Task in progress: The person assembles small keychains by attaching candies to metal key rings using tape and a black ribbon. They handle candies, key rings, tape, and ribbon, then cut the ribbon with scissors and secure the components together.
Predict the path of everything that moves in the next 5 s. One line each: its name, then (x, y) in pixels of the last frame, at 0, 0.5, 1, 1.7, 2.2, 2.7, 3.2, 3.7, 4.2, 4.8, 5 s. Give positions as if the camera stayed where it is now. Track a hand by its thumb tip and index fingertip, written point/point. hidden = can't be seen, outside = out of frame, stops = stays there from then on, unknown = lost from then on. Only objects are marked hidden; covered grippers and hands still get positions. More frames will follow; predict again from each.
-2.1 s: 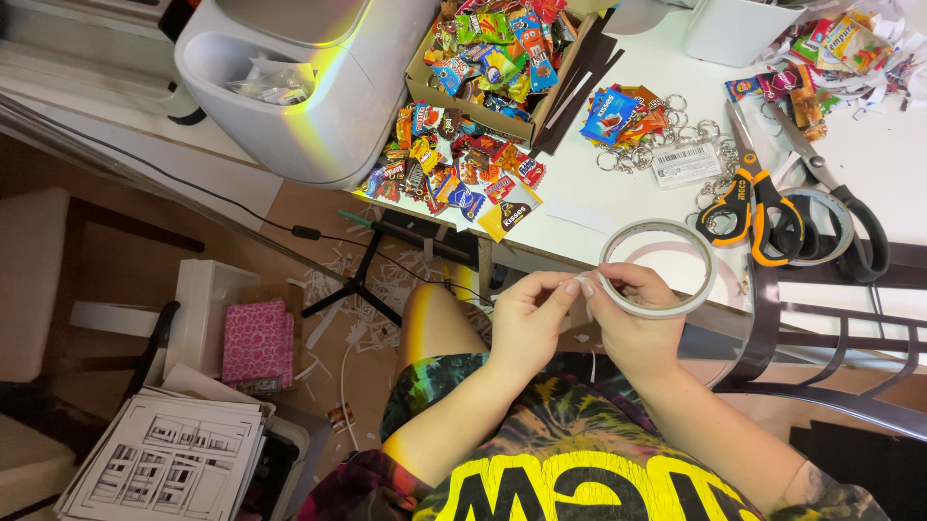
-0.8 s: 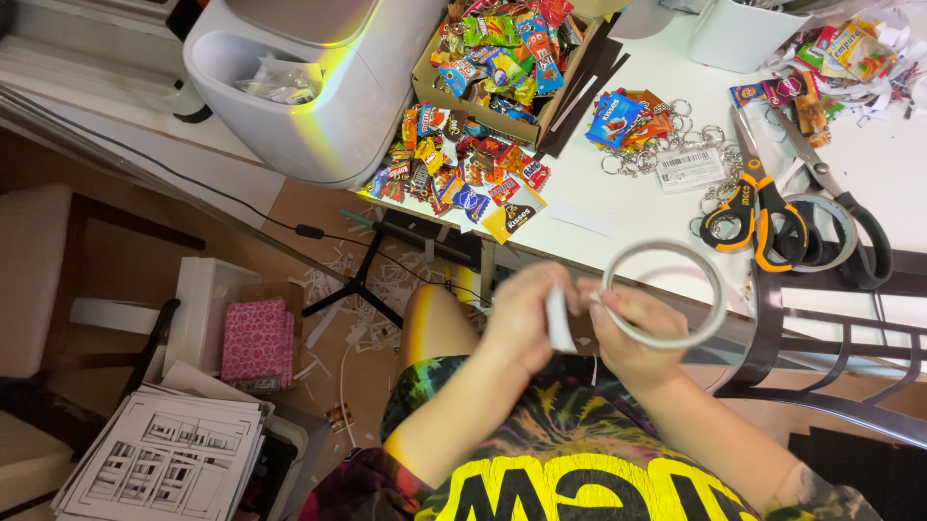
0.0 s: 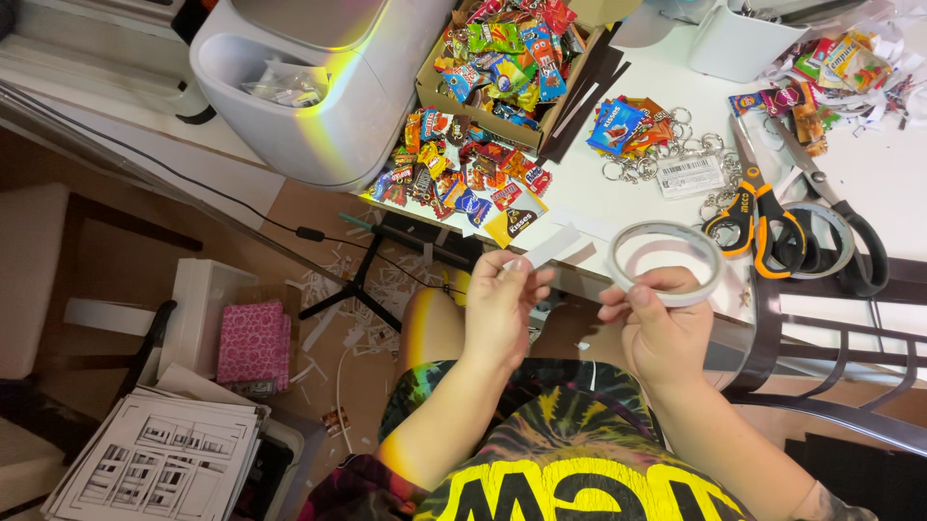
white double-sided tape roll: (665, 263) (660, 261) (691, 252) (672, 259) (670, 259) (671, 260) (665, 268) (693, 259) (688, 258) (693, 257) (696, 259)
white paper strip: (545, 250) (568, 268) (582, 265) (587, 284) (585, 286) (586, 288) (583, 287) (585, 287) (590, 288) (594, 293) (598, 293)
left hand: (524, 262)/(522, 257) (539, 271)/(538, 270) (543, 276)/(547, 260) (564, 295)/(563, 263) (564, 295)/(564, 264) (564, 296)/(563, 265) (566, 295)/(558, 265) (563, 295)/(556, 263) (564, 295)/(558, 265) (569, 300)/(563, 268) (571, 302)/(565, 270)
right hand: (638, 288)/(644, 282) (613, 275)/(627, 254) (622, 279)/(646, 262) (599, 287)/(624, 269) (598, 288)/(621, 271) (597, 287)/(620, 272) (599, 288)/(617, 274) (622, 270)/(633, 255) (620, 269)/(633, 254) (632, 272)/(647, 261) (632, 271)/(650, 262)

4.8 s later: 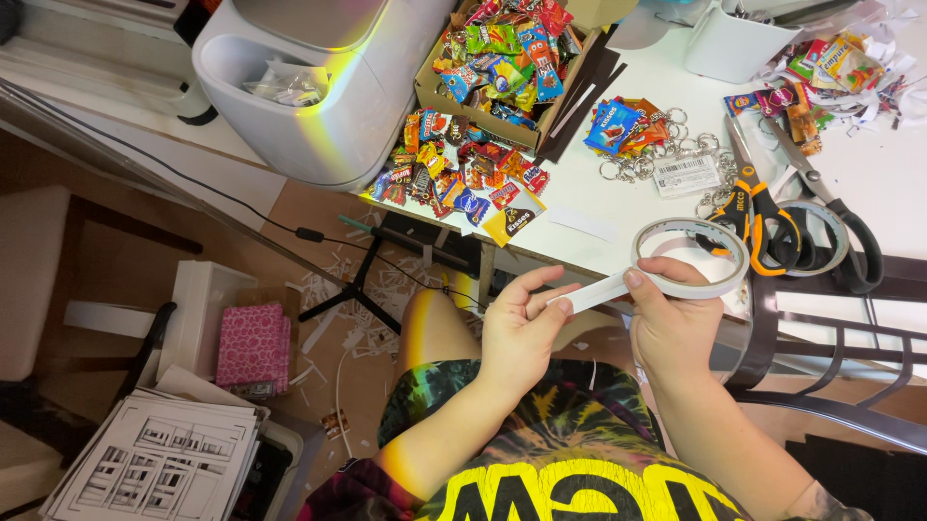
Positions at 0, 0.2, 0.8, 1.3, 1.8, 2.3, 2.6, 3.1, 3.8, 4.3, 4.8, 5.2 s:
white double-sided tape roll: (690, 258) (693, 260) (667, 273) (651, 266) (651, 283) (654, 307) (674, 319) (662, 282) (697, 263) (631, 280) (679, 286) (680, 293)
white paper strip: (592, 294) (596, 294) (589, 304) (570, 301) (579, 301) (575, 316) (581, 322) (572, 304) (569, 285) (564, 266) (571, 271) (595, 285)
left hand: (567, 301)/(562, 270) (569, 303)/(563, 272) (587, 306)/(583, 310) (548, 307)/(555, 290) (568, 297)/(574, 295) (566, 300)/(574, 299) (575, 305)/(581, 304) (563, 300)/(570, 280) (544, 299)/(544, 271) (532, 294)/(542, 275) (540, 301)/(530, 246) (547, 292)/(549, 288)
right hand: (630, 273)/(645, 262) (630, 272)/(647, 263) (601, 293)/(618, 281) (617, 291)/(608, 271) (593, 300)/(595, 282) (585, 325)/(582, 314) (597, 332)/(596, 320) (584, 304)/(596, 283) (645, 266)/(651, 247) (624, 303)/(615, 288) (612, 279)/(622, 261) (610, 276)/(644, 262)

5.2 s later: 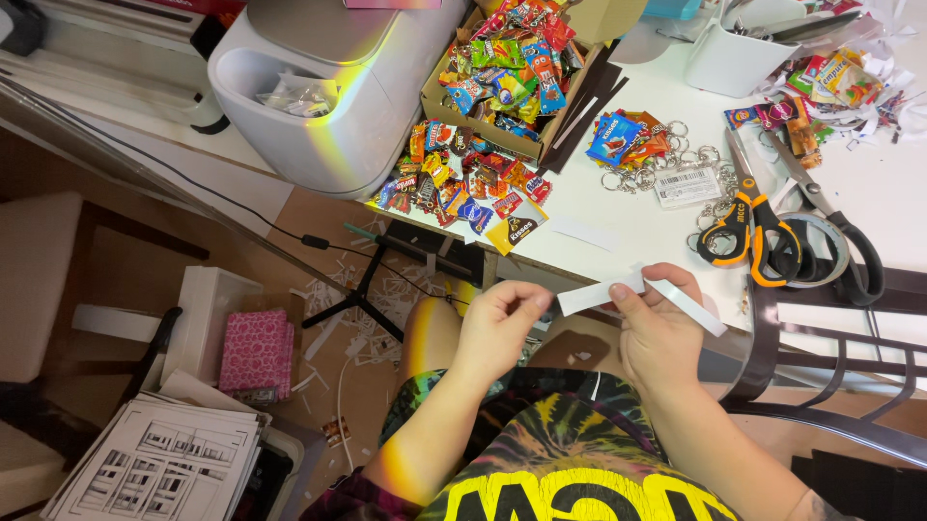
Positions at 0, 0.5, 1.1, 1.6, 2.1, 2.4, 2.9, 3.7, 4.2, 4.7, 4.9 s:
white double-sided tape roll: (681, 302) (719, 311) (651, 320) (647, 315) (647, 317) (648, 311) (647, 322) (642, 317) (646, 319) (773, 256) (782, 257)
white paper strip: (597, 294) (578, 286) (560, 309) (560, 312) (559, 315) (564, 307) (567, 295) (552, 316) (559, 313) (525, 273) (538, 274)
left hand: (549, 300)/(551, 296) (547, 301)/(548, 301) (556, 311)/(563, 315) (556, 316)/(561, 322) (560, 321)/(563, 327) (556, 319)/(560, 317) (546, 304)/(555, 303) (557, 313)/(566, 312) (552, 315)/(561, 312) (498, 281)/(493, 272) (506, 288)/(511, 271)
right hand: (611, 285)/(645, 272) (615, 288)/(651, 278) (571, 312)/(591, 302) (574, 315)/(593, 291) (562, 323)/(586, 294) (566, 321)/(584, 299) (563, 312)/(577, 301) (575, 309)/(588, 297) (574, 311)/(593, 289) (694, 230)/(727, 206) (729, 237)/(716, 216)

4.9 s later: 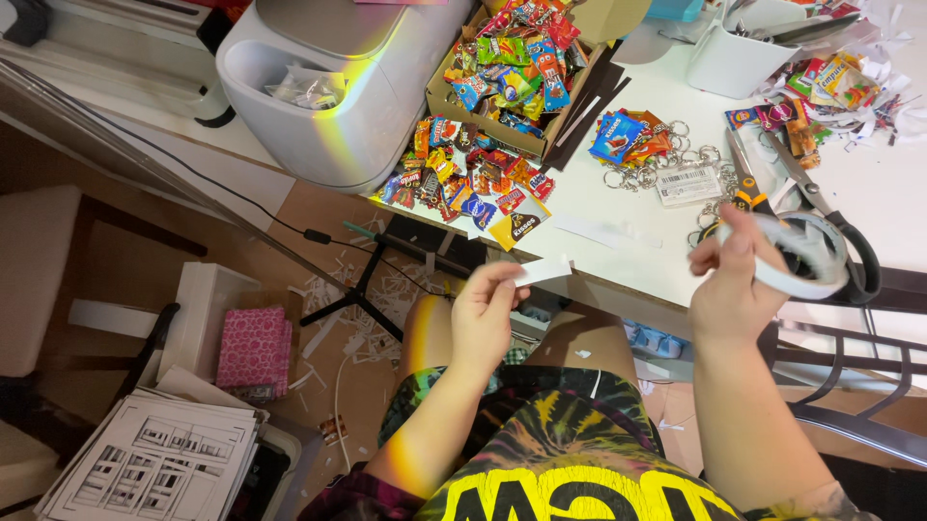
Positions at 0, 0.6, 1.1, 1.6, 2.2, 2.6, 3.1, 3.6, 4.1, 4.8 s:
white double-sided tape roll: (782, 255) (620, 295) (670, 274) (659, 269) (649, 270) (650, 269) (656, 274) (660, 259) (652, 261) (649, 259)
white paper strip: (540, 271) (557, 283) (563, 274) (563, 282) (561, 289) (560, 289) (556, 287) (550, 289) stops
left hand: (509, 284)/(514, 267) (559, 307)/(563, 292) (547, 299)/(557, 291) (539, 302)/(548, 270) (542, 306)/(550, 273) (544, 308)/(550, 275) (537, 303)/(536, 271) (534, 306)/(525, 309) (529, 304)/(518, 301) (530, 303)/(522, 301)
right hand: (730, 234)/(718, 214) (592, 316)/(567, 306) (594, 289)/(611, 277) (589, 287)/(603, 270) (580, 289)/(592, 271) (578, 290)/(591, 273) (590, 283)/(598, 268) (598, 271)/(606, 258) (589, 273)/(600, 258) (587, 270)/(599, 256)

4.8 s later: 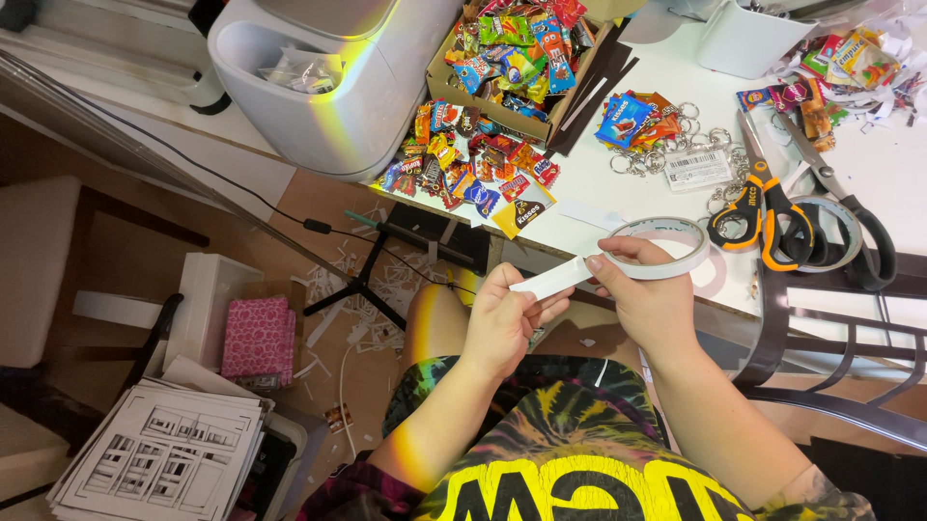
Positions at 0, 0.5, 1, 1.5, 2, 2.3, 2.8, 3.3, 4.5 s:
white double-sided tape roll: (656, 247) (642, 248) (665, 256) (628, 269) (645, 272) (659, 291) (784, 249) (660, 192) (681, 183)
white paper strip: (550, 279) (546, 278) (546, 274) (547, 296) (544, 296) (553, 293) (506, 279) (500, 292) (579, 275)
left hand: (534, 293)/(525, 291) (528, 289)/(517, 278) (531, 279)/(502, 238) (558, 299)/(556, 293) (553, 301)/(558, 299) (560, 295)/(564, 296) (504, 273)/(508, 272) (487, 285)/(513, 283) (550, 299)/(529, 261)
right hand: (592, 259)/(605, 244) (589, 268)/(600, 252) (589, 272)/(607, 258) (566, 298)/(573, 277) (570, 299)/(583, 276) (570, 298)/(592, 289) (697, 244)/(743, 228) (641, 234)/(651, 218) (671, 253)/(627, 288)

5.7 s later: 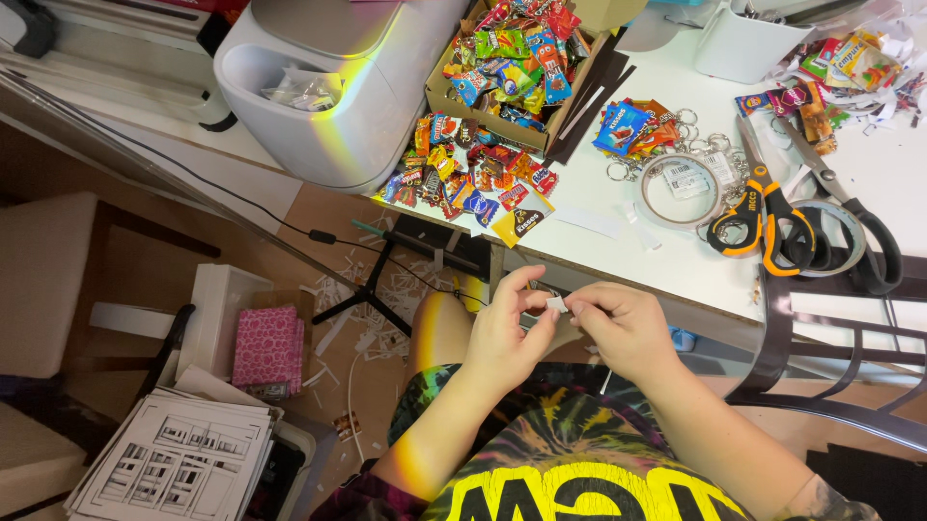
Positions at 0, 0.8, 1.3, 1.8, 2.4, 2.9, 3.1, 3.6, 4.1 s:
white paper strip: (555, 301) (554, 302) (553, 305) (551, 305) (555, 292) (554, 281) (552, 282) (552, 287) (551, 278)
left hand: (549, 315)/(540, 272) (551, 312)/(534, 269) (550, 317)/(537, 269) (549, 319)/(540, 272) (547, 308)/(541, 265) (546, 305)/(533, 261) (545, 305)/(548, 271) (545, 311)/(537, 270) (524, 295)/(516, 268)
right hand: (579, 304)/(567, 311) (567, 307)/(562, 305) (573, 314)/(567, 315) (564, 314)/(560, 310) (572, 307)/(569, 294) (565, 306)/(565, 299) (563, 305)/(562, 300) (566, 305)/(567, 309) (644, 282)/(648, 284)

